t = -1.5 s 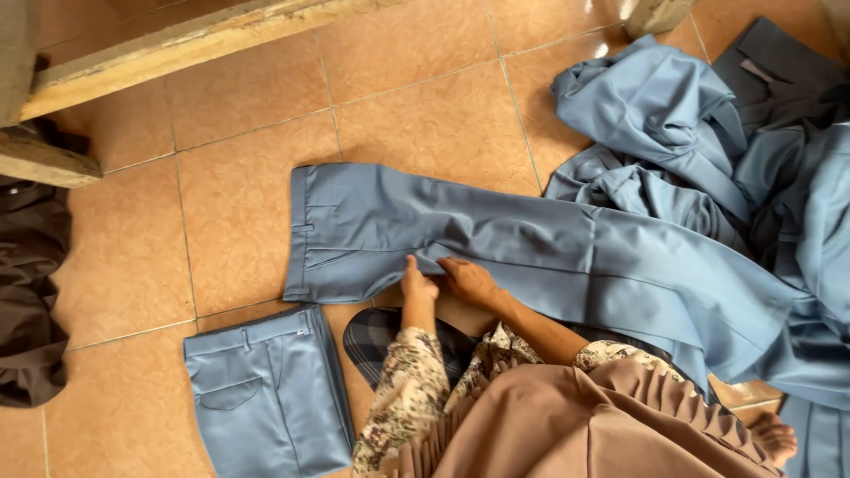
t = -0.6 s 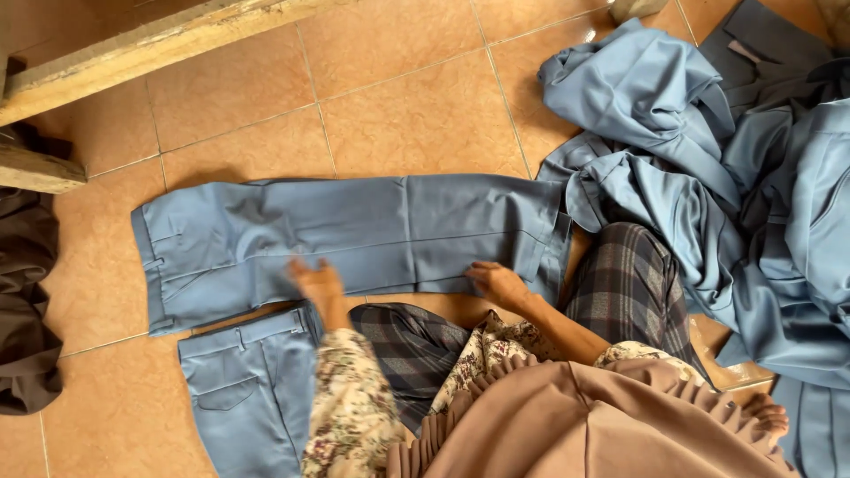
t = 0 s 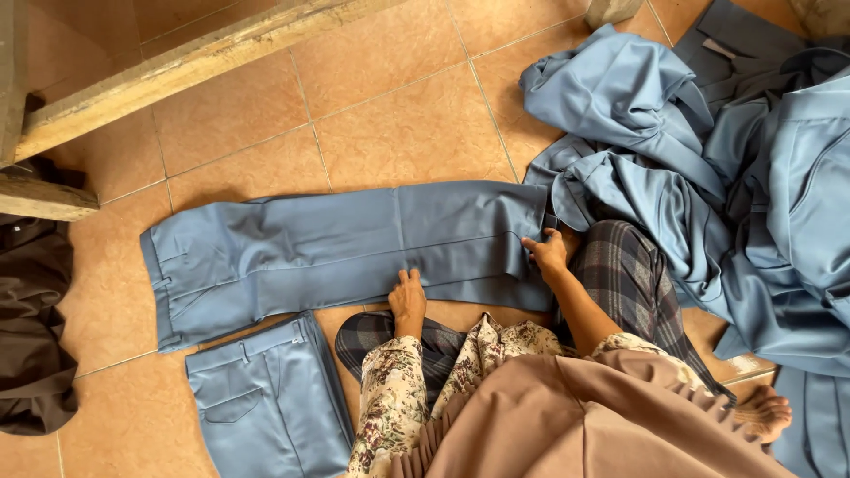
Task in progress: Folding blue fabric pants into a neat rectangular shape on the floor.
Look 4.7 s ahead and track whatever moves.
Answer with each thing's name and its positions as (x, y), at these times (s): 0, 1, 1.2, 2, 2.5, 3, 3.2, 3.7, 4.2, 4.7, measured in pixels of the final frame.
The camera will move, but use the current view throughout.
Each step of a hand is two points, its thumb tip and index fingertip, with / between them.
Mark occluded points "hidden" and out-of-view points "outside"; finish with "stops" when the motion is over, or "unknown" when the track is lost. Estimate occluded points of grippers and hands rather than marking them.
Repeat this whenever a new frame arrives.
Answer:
blue fabric pants: (352, 252) (356, 254) (357, 255) (376, 251) (361, 260) (371, 257) (371, 254) (421, 234) (435, 234) (441, 237)
left hand: (418, 291)/(415, 279) (415, 299)/(418, 298) (414, 299)/(416, 287) (422, 315)/(414, 275) (506, 314)/(508, 300) (446, 306)/(443, 292) (400, 300)/(376, 280) (463, 304)/(442, 267) (509, 323)/(496, 316) (384, 284)/(365, 278)
right hand: (523, 240)/(546, 230) (536, 262)/(548, 251) (535, 257)/(554, 233) (559, 209)/(572, 186) (471, 203)/(481, 170) (496, 255)/(505, 231) (496, 270)/(517, 243) (518, 222)/(521, 178) (408, 293)/(405, 249) (470, 313)/(470, 272)

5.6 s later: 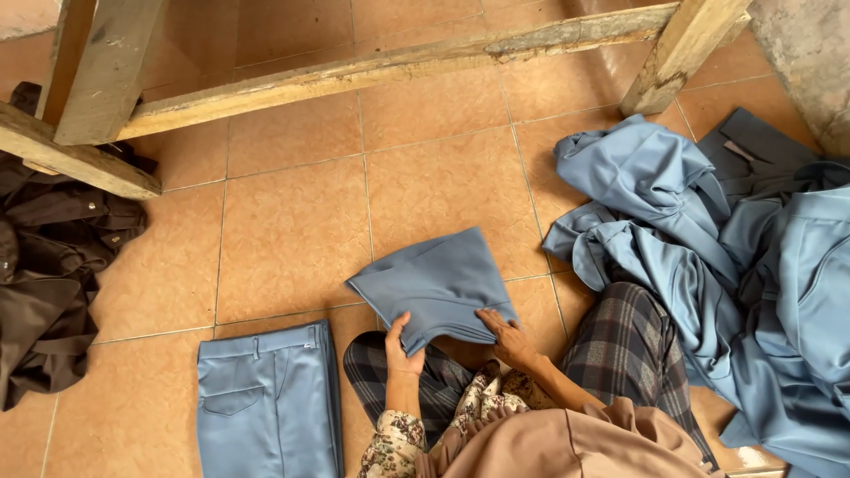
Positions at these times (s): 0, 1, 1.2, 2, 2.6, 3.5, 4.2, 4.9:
blue fabric pants: (436, 285) (457, 269) (456, 285) (203, 367) (272, 410) (267, 404) (267, 404) hidden
left hand: (408, 312)/(403, 307) (461, 310)/(440, 316) (460, 316)/(434, 313) (211, 452)/(177, 455) outside (277, 415)/(238, 423) (398, 289)/(375, 274) (592, 274)/(594, 241)
right hand: (500, 346)/(477, 307) (493, 302)/(492, 309) (510, 269)/(510, 277) (278, 264)/(279, 253) (309, 341)/(313, 321) (297, 376)/(273, 357) (422, 278)/(417, 250) (613, 275)/(638, 251)

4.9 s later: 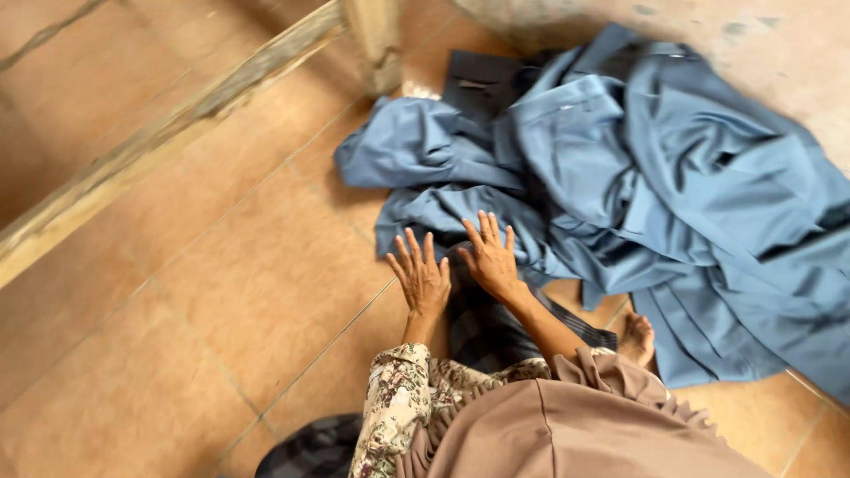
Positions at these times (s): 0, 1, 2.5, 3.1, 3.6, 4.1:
blue fabric pants: (604, 186) (709, 239) (714, 235) (652, 257) (628, 275) (604, 254)
left hand: (444, 261)/(427, 234) (584, 177)/(556, 149) (532, 229)/(528, 228) (468, 268)/(470, 269) (483, 279)/(446, 272) (472, 272)/(447, 262)
right hand: (460, 251)/(465, 221) (581, 253)/(567, 225) (644, 179)/(651, 166) (602, 186)/(617, 169) (486, 284)/(482, 278) (547, 145)/(552, 135)

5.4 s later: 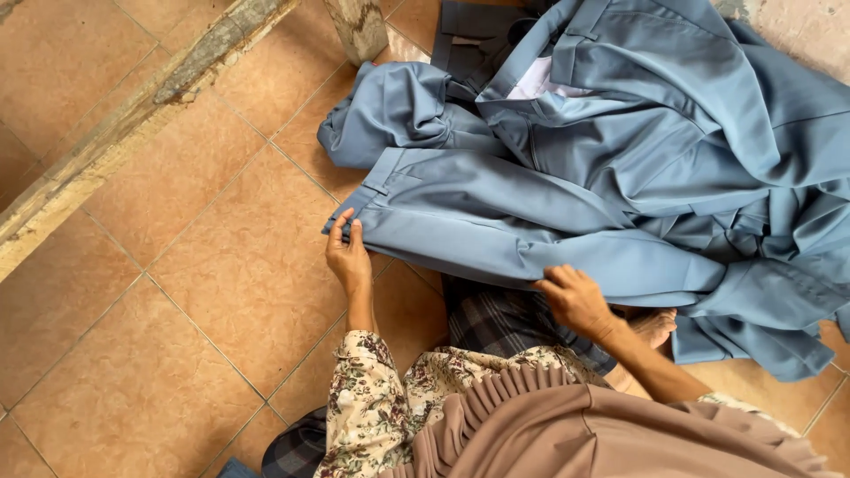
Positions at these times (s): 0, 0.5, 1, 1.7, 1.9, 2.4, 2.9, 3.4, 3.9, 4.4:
blue fabric pants: (558, 246) (513, 240) (456, 233) (404, 264) (372, 279) (334, 313) (323, 325) (255, 394) (255, 391) (258, 383)
left hand: (357, 220)/(351, 209) (270, 206)/(262, 192) (231, 231)/(229, 217) (221, 400)/(217, 395) (153, 437)/(139, 441) (254, 378)/(305, 390) (234, 392)/(255, 399) (220, 449)/(228, 468) (211, 436)/(231, 447) (263, 436)/(241, 436)
right hand: (543, 285)/(537, 285) (465, 273)/(477, 271) (455, 175)/(452, 174) (370, 331)/(367, 331) (335, 331)/(330, 333) (286, 362)/(284, 363) (368, 332)/(363, 333) (347, 342)/(351, 336) (390, 284)/(386, 258) (431, 276)/(421, 260)

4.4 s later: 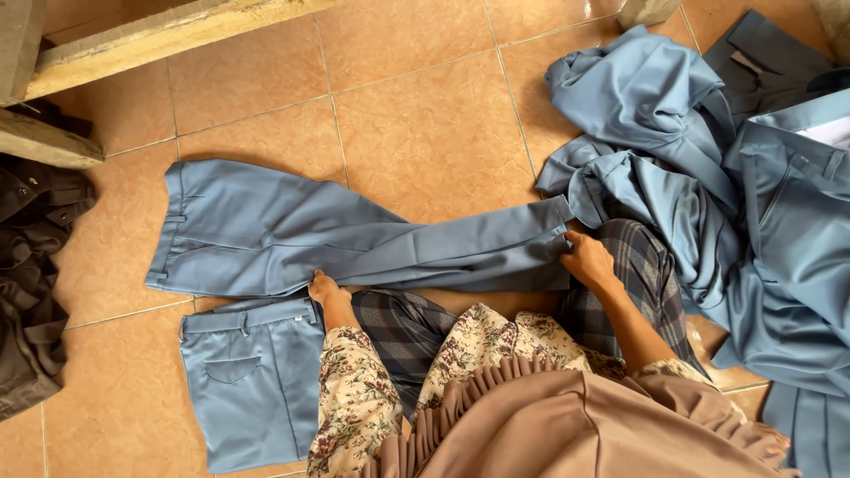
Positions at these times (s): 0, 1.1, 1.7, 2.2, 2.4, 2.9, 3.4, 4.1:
blue fabric pants: (365, 246) (358, 236) (367, 228) (366, 223) (363, 212) (358, 201) (357, 223) (351, 225)
left hand: (339, 287)/(322, 276) (285, 287)/(282, 303) (419, 278)/(418, 268) (418, 257)/(415, 251) (391, 238)/(393, 231) (382, 249)/(388, 241) (398, 268)/(403, 271) (394, 277)/(401, 276)
right hand: (562, 259)/(562, 240) (571, 231)/(565, 229) (557, 238)/(563, 223) (536, 259)/(526, 241) (530, 202)/(525, 201) (547, 211)/(534, 219) (544, 230)/(556, 216) (533, 226)/(557, 219)

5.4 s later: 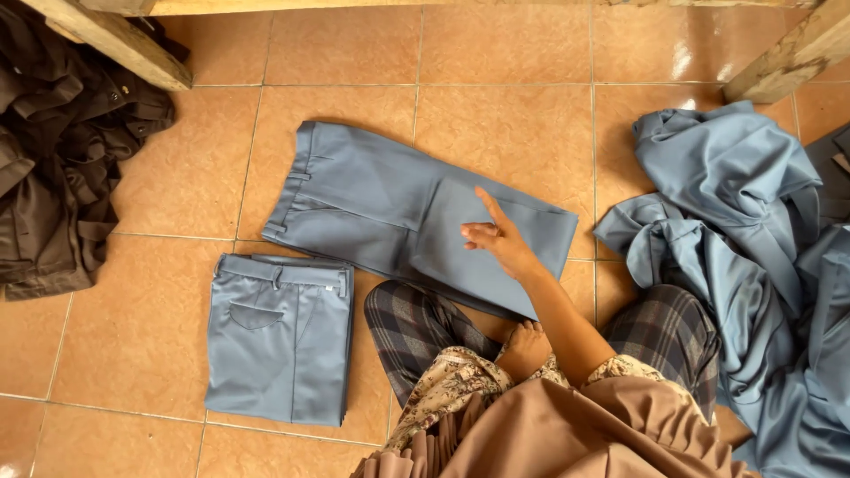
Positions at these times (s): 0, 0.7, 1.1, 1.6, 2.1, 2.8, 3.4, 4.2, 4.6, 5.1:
blue fabric pants: (422, 219) (424, 217) (518, 221) (497, 229) (503, 218) (475, 226) (509, 215) (518, 227) (522, 222) (519, 217)
left hand: (535, 323)/(534, 316) (439, 279)/(426, 250) (521, 322)/(523, 268) (538, 320)/(518, 318) (422, 232)/(401, 223) (426, 244)/(411, 257) (537, 249)/(527, 268) (430, 252)/(425, 251) (430, 245)/(426, 243) (430, 242)/(426, 239)
right hand: (462, 235)/(477, 191) (551, 262)/(562, 240) (622, 239)/(629, 195) (483, 243)/(488, 212) (501, 316)/(518, 275) (514, 305)/(515, 263) (527, 287)/(533, 282) (561, 295)/(558, 289) (552, 303)/(558, 296) (547, 294)/(551, 295)

